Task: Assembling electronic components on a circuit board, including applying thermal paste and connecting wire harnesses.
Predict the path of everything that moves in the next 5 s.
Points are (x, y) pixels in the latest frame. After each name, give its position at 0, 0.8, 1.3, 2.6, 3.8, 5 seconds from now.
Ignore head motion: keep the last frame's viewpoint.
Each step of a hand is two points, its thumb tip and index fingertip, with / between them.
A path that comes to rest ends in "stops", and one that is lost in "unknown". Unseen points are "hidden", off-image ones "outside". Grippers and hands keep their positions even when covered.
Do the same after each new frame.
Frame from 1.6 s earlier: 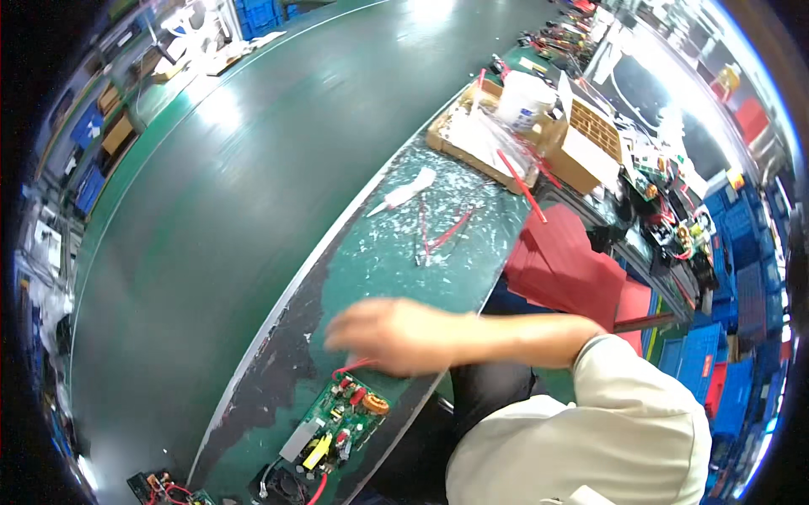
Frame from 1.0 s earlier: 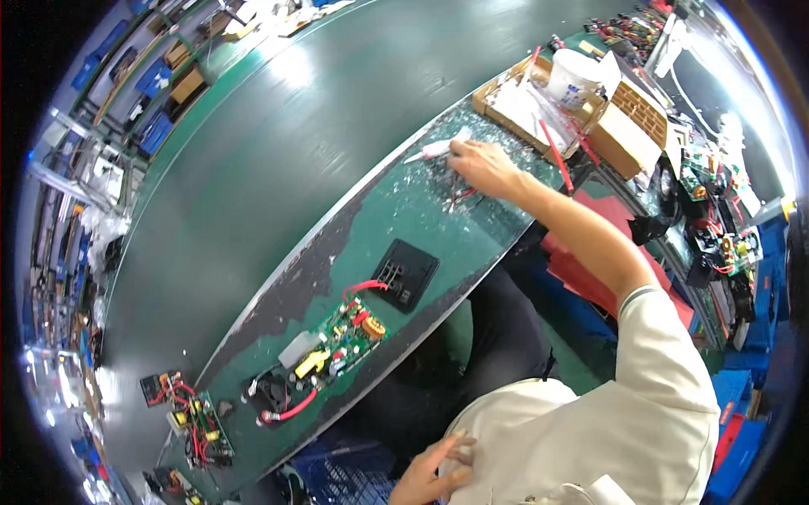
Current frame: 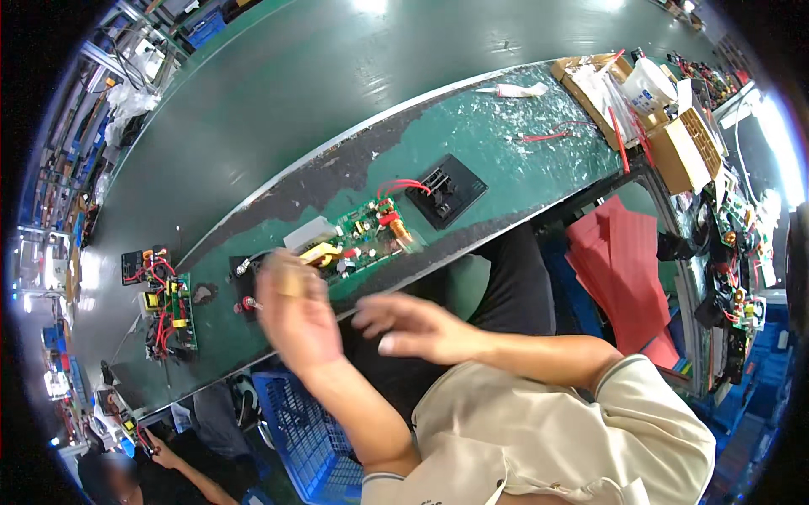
green circuit board assembly with fan and black end panels: (351, 240) (351, 240) (351, 240) (351, 240) (347, 262) (348, 257)
thin red and black wire harness: (419, 104) (166, 237) (151, 238) hidden hidden hidden
left hand: (287, 272)/(277, 251) (121, 297)/(112, 272) (124, 320)/(109, 298) (282, 295)/(225, 285) (257, 268)/(256, 264) (274, 233)/(265, 221)
right hand: (385, 346)/(362, 313) (376, 412)/(371, 452) (380, 389)/(356, 408) (572, 120)/(564, 110) (437, 247)/(429, 229) (423, 255)/(430, 245)

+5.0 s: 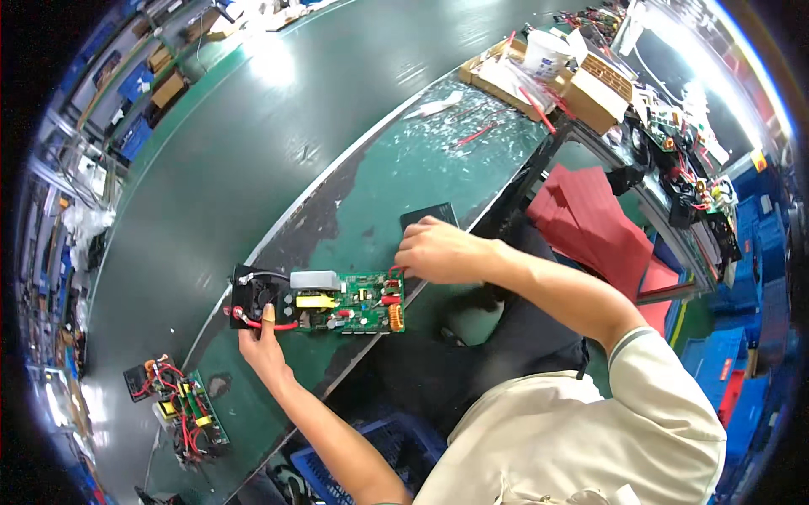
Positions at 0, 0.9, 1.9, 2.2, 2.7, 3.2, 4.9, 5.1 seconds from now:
green circuit board assembly with fan and black end panels: (344, 302) (612, 262) (602, 278) (619, 263) (621, 265) stops
left hand: (266, 307)/(253, 299) (512, 214)/(491, 198) (474, 299)/(462, 288) (343, 423)/(327, 419) (188, 408)/(170, 408) (182, 367)/(168, 371) (186, 399)/(175, 395) (198, 391)/(185, 384)
right hand: (409, 277)/(411, 267) (606, 303)/(595, 289) (598, 297)/(593, 295) (583, 272)/(580, 268) (563, 277)/(567, 258) (563, 299)/(569, 285) (549, 297)/(548, 293) (631, 181)/(633, 177)

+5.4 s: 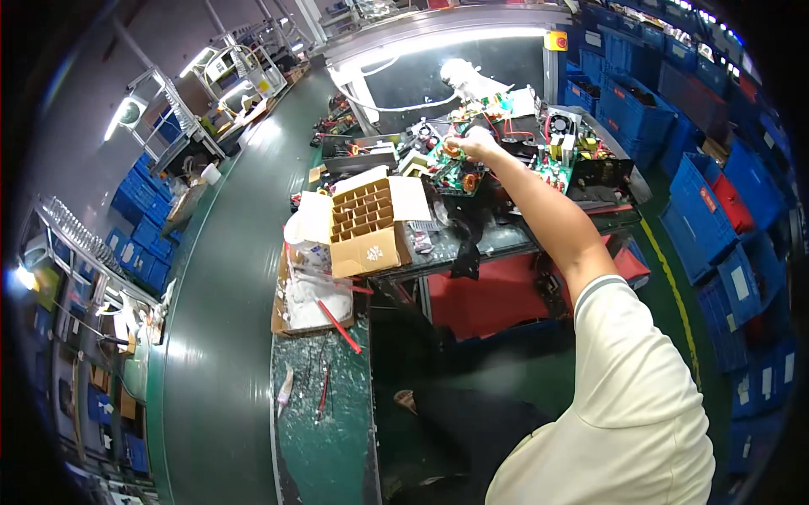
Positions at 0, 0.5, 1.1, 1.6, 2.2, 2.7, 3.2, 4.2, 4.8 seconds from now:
green circuit board assembly with fan and black end panels: (436, 143) (432, 145) (436, 90) (322, 407) outside (334, 499) (337, 498) outside outside
left hand: outside outside outside/(492, 499) outside/(402, 497) outside outside outside/(282, 504) outside outside
right hand: (444, 142)/(460, 138) (431, 137)/(437, 141) (472, 64)/(470, 71) (414, 304)/(394, 314) (372, 496)/(357, 480) outside outside (297, 492)/(296, 487) (275, 486)/(276, 482)

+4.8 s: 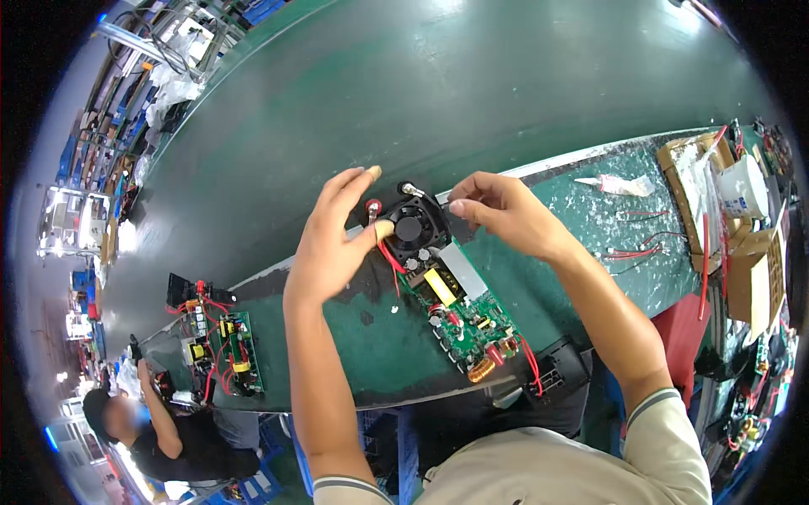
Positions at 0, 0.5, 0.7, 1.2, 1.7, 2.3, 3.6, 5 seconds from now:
green circuit board assembly with fan and black end panels: (461, 309) (462, 308) (461, 304) (456, 306) (442, 315) (449, 306) (464, 302) (469, 306)
left hand: (388, 228)/(379, 173) (398, 294)/(407, 271) (412, 259)/(414, 240) (406, 244)/(407, 235) (412, 236)/(407, 227) (429, 235)/(425, 227) (455, 222)/(466, 203) (463, 264)/(491, 207)
right hand: (455, 206)/(454, 198) (449, 222)/(451, 218) (452, 225)/(447, 217) (450, 230)/(438, 223) (435, 240)/(430, 226) (442, 236)/(441, 230) (481, 233)/(476, 235) (488, 233)/(481, 239)

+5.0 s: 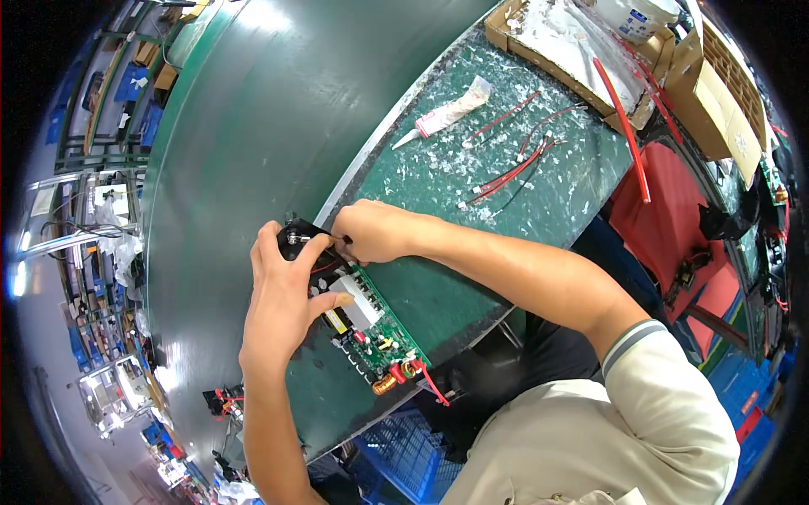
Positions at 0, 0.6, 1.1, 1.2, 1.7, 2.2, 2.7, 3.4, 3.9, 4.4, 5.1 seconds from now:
green circuit board assembly with fan and black end panels: (367, 326) (363, 328) (365, 329) (366, 329) (365, 330) (366, 328) (359, 327) (368, 323) (364, 334) (376, 350) (366, 329)
white and pink adhesive tube: (446, 114) (446, 114) (446, 114) (446, 114) (446, 114) (446, 114) (446, 114) (446, 114) (446, 114) (394, 183) (402, 238)
left hand: (334, 298)/(322, 241) (331, 299)/(310, 256) (336, 296)/(315, 253) (335, 295)/(315, 252) (333, 293)/(311, 248) (333, 292)/(312, 249) (324, 289)/(304, 244) (324, 289)/(309, 241) (328, 295)/(309, 244) (394, 224)/(366, 182) (343, 302)/(327, 254)
right hand: (355, 249)/(354, 258) (348, 252)/(345, 250) (345, 250)/(341, 247) (346, 249)/(341, 246) (342, 246)/(337, 236) (339, 243)/(340, 235) (338, 253)/(339, 245) (340, 254)/(347, 248) (434, 83)/(462, 70) (409, 152)/(414, 149) (401, 223)/(382, 229)

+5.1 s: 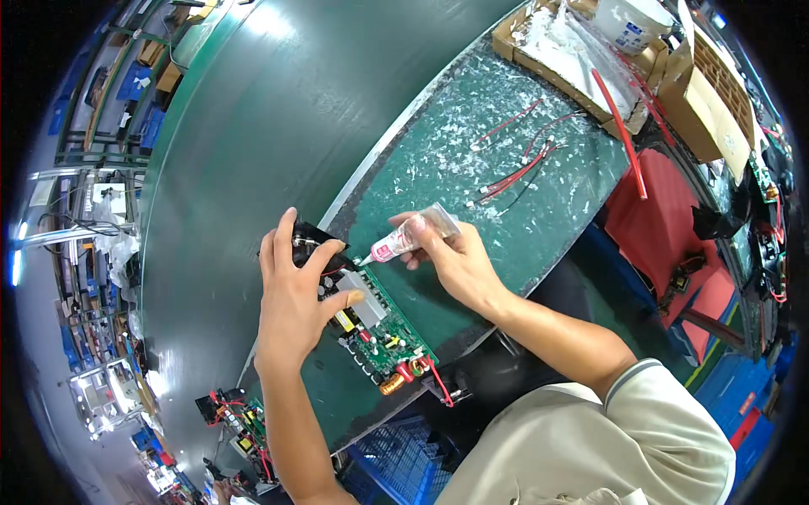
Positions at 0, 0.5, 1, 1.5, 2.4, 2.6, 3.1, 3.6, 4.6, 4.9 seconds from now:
white and pink adhesive tube: (410, 235) (401, 243) (409, 238) (406, 243) (396, 247) (406, 244) (422, 226) (419, 223) (419, 218) (414, 241)
left hand: (349, 300)/(334, 251) (349, 301)/(330, 261) (360, 296)/(328, 259) (362, 295)/(329, 262) (340, 299)/(322, 267) (351, 294)/(331, 261) stops
right hand: (410, 220)/(390, 227) (408, 228)/(391, 230) (414, 221)/(393, 226) (409, 230)/(391, 233) (397, 239)/(380, 238) (413, 228)/(395, 229) (438, 207)/(408, 212) (463, 193)/(412, 206) (427, 218)/(411, 205) (417, 233)/(404, 223)

